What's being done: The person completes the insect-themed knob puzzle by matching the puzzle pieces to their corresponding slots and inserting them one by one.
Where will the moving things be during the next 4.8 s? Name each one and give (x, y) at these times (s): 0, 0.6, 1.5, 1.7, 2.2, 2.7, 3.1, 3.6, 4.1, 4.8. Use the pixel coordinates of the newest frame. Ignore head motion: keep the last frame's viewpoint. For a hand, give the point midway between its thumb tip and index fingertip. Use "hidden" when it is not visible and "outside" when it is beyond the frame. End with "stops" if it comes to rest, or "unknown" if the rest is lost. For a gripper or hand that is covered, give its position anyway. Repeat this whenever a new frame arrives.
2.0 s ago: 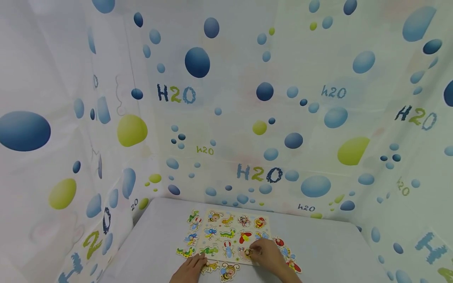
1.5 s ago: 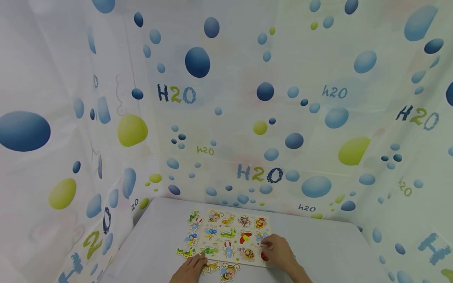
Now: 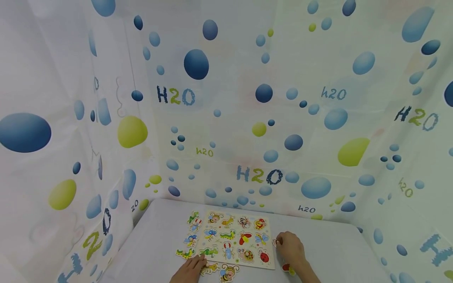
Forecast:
red ladybug puzzle piece: (278, 241) (279, 241) (278, 242) (277, 242) (275, 244) (272, 247) (269, 250) (266, 253) stops
right hand: (272, 244) (273, 242) (272, 243) (271, 244) (269, 245) (265, 247) (263, 249) (261, 251) (259, 253) (257, 254)

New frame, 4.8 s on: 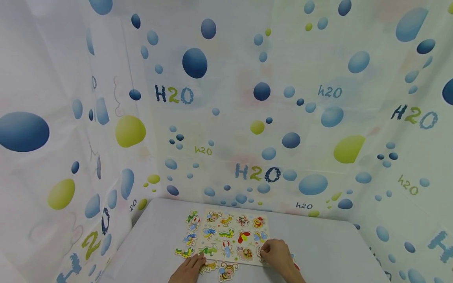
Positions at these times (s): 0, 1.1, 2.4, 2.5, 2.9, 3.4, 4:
right hand: (256, 252) (256, 253) (280, 261) (281, 262) (284, 266) stops

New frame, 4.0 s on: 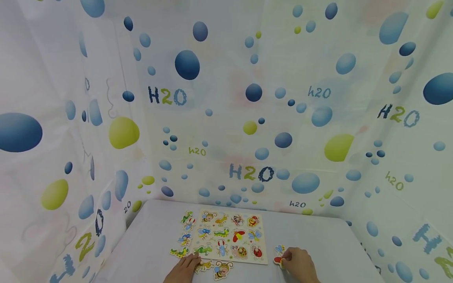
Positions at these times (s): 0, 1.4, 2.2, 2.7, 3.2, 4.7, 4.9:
red-winged yellow insect puzzle piece: (281, 260) (271, 248) (267, 245) (262, 242) (257, 240) (246, 236) (244, 236)
right hand: (278, 262) (268, 248) (262, 244) (258, 241) (253, 239) (240, 236) (239, 235)

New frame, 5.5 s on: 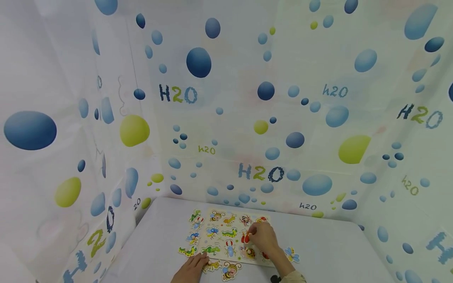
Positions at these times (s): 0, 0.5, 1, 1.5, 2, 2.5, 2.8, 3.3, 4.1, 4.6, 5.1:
right hand: (244, 235) (242, 234) (241, 233) (241, 234) (241, 234) (241, 234) (243, 235) (251, 235) (275, 246) (283, 252) (287, 256)

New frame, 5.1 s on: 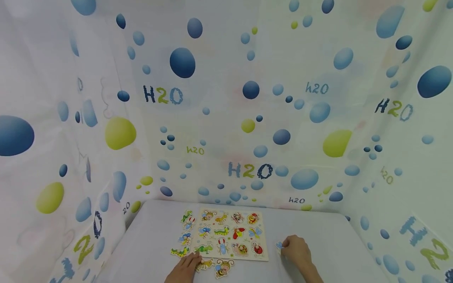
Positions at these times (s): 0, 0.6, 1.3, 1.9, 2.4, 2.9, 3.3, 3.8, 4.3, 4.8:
blue dragonfly puzzle piece: (281, 247) (279, 245) (273, 241) (265, 237) (261, 235) (259, 233) (257, 233) (255, 232) stops
right hand: (278, 250) (277, 247) (271, 243) (264, 240) (259, 238) (258, 237) (256, 236) (254, 235) stops

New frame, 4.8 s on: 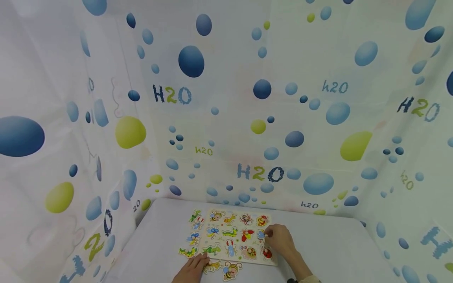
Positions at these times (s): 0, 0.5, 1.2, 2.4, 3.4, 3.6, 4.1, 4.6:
left hand: (207, 273) (207, 273) (207, 273) (207, 274) (207, 272) (207, 270) (224, 266) (227, 270)
right hand: (260, 237) (260, 236) (259, 236) (260, 239) (263, 251) stops

